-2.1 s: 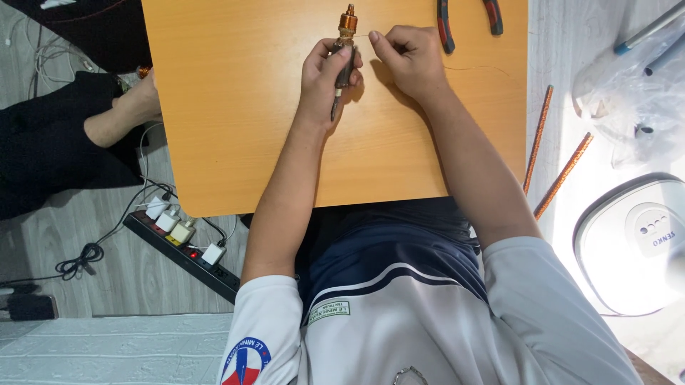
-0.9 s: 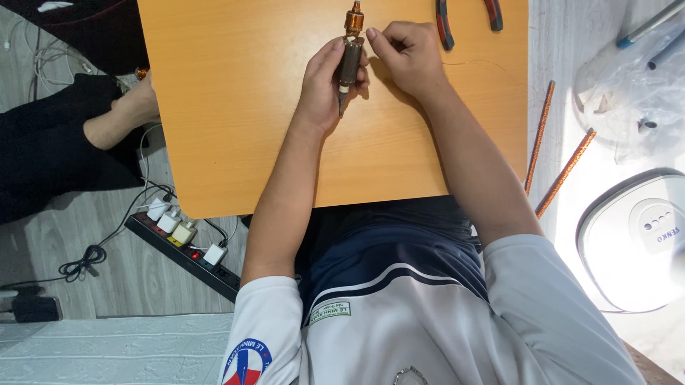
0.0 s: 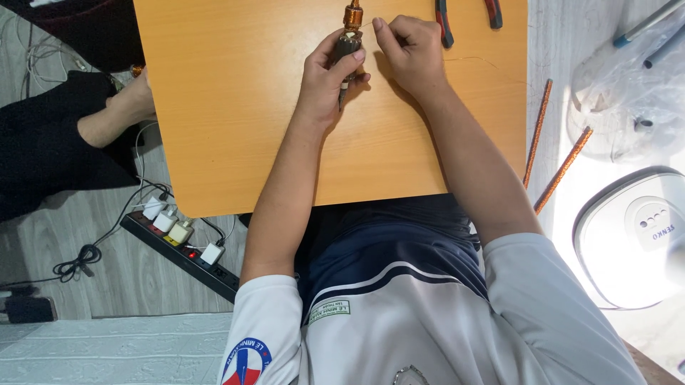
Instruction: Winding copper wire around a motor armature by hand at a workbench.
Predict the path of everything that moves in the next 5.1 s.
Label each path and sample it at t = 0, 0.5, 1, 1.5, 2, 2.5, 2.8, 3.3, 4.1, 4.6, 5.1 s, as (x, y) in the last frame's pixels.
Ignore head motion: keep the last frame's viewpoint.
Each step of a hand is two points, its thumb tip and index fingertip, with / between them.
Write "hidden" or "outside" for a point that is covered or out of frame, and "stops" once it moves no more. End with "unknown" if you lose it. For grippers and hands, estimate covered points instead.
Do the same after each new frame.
left hand: (363, 53)/(357, 30) (356, 49)/(354, 30) (342, 39)/(355, 31) (354, 44)/(347, 42) (340, 36)/(349, 40) (360, 50)/(346, 49) (354, 43)/(360, 43) (332, 34)/(352, 43) (360, 50)/(342, 44) (359, 48)/(360, 38) (347, 43)/(355, 28)
right hand: (377, 20)/(402, 50) (375, 20)/(400, 51) (371, 23)/(392, 54) (366, 30)/(384, 56) (369, 27)/(384, 53) (365, 30)/(382, 54) (365, 29)/(383, 55) (367, 30)/(384, 55) (374, 24)/(398, 54) stops

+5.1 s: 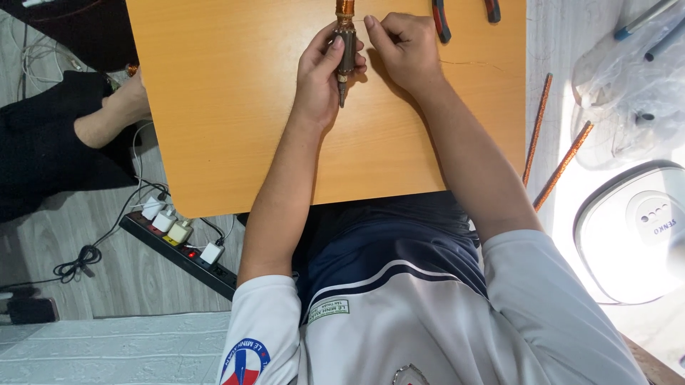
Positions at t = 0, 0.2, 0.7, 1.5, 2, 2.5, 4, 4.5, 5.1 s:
thin copper wire: (363, 19) (361, 21) (359, 25) (355, 35) (360, 31) (355, 38) (361, 41) (365, 37) (364, 33)
left hand: (342, 39)/(350, 24) (340, 43)/(348, 25) (346, 40)/(351, 28) (348, 43)/(338, 45) (334, 34)/(344, 24) (350, 43)/(342, 48) (350, 34)/(352, 40) (351, 32)/(354, 43) (346, 32)/(348, 44)
right hand: (368, 17)/(394, 49) (367, 20)/(391, 50) (365, 25)/(390, 54) (359, 36)/(380, 60) (363, 32)/(385, 59) (360, 38)/(384, 64) (366, 41)/(397, 67) (370, 37)/(398, 64) (372, 30)/(402, 58)

